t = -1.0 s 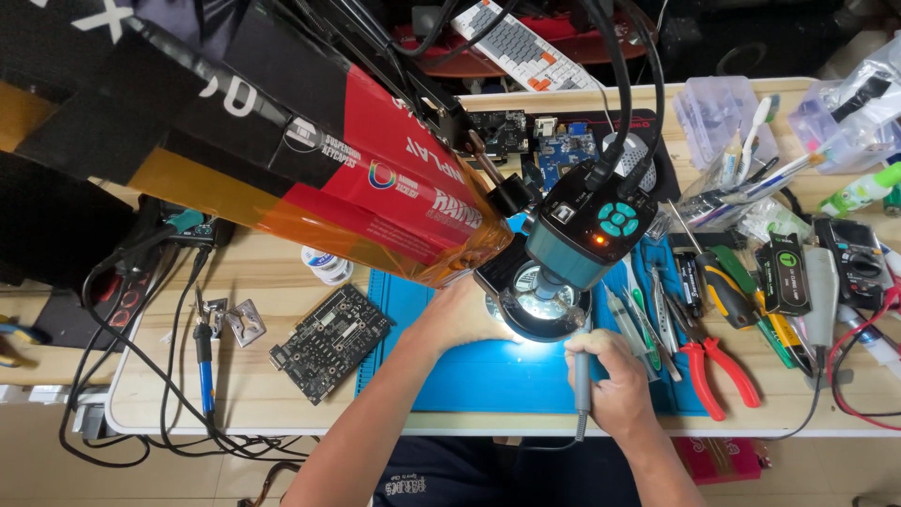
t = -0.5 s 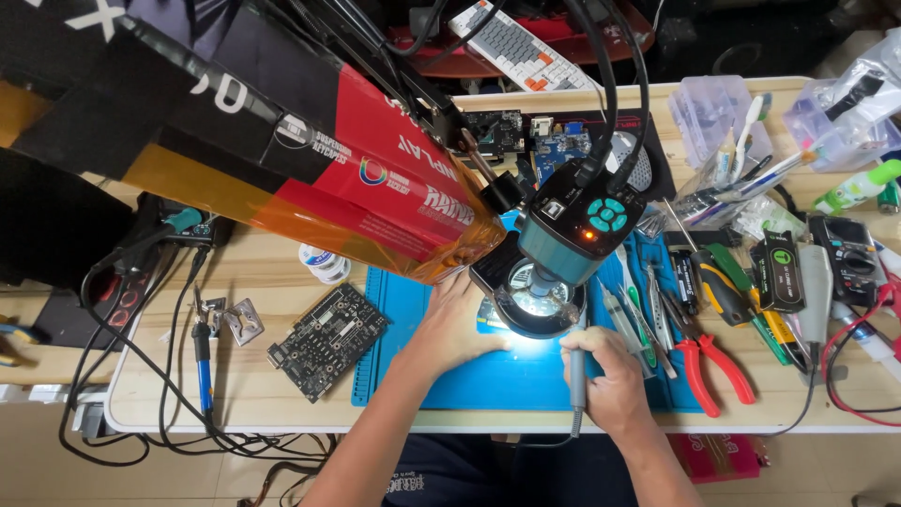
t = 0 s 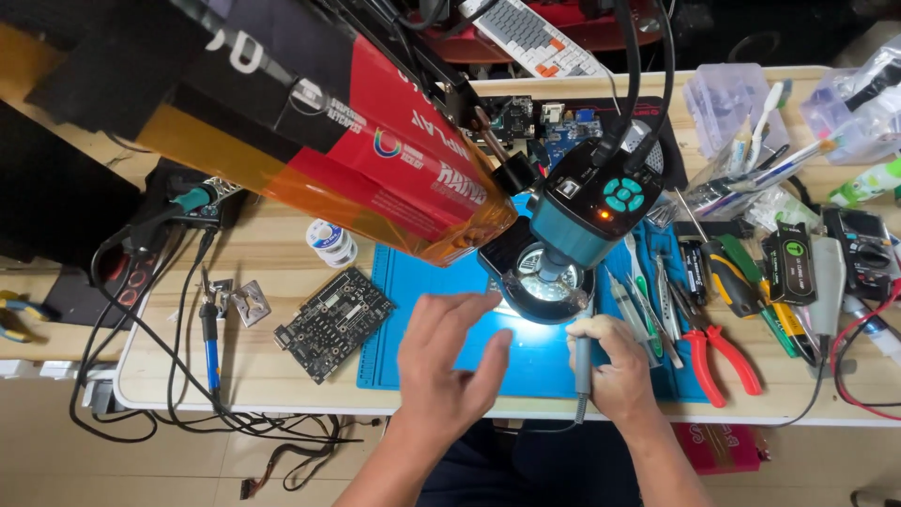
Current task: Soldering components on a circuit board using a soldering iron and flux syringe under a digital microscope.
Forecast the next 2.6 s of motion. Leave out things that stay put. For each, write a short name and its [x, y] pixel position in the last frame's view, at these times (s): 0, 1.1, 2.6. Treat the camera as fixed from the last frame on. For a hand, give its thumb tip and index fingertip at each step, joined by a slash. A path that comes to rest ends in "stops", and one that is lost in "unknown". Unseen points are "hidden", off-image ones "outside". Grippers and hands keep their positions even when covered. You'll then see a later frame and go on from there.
left hand: [506, 330]/[500, 301] [575, 274]/[549, 255] [499, 328]/[464, 279]

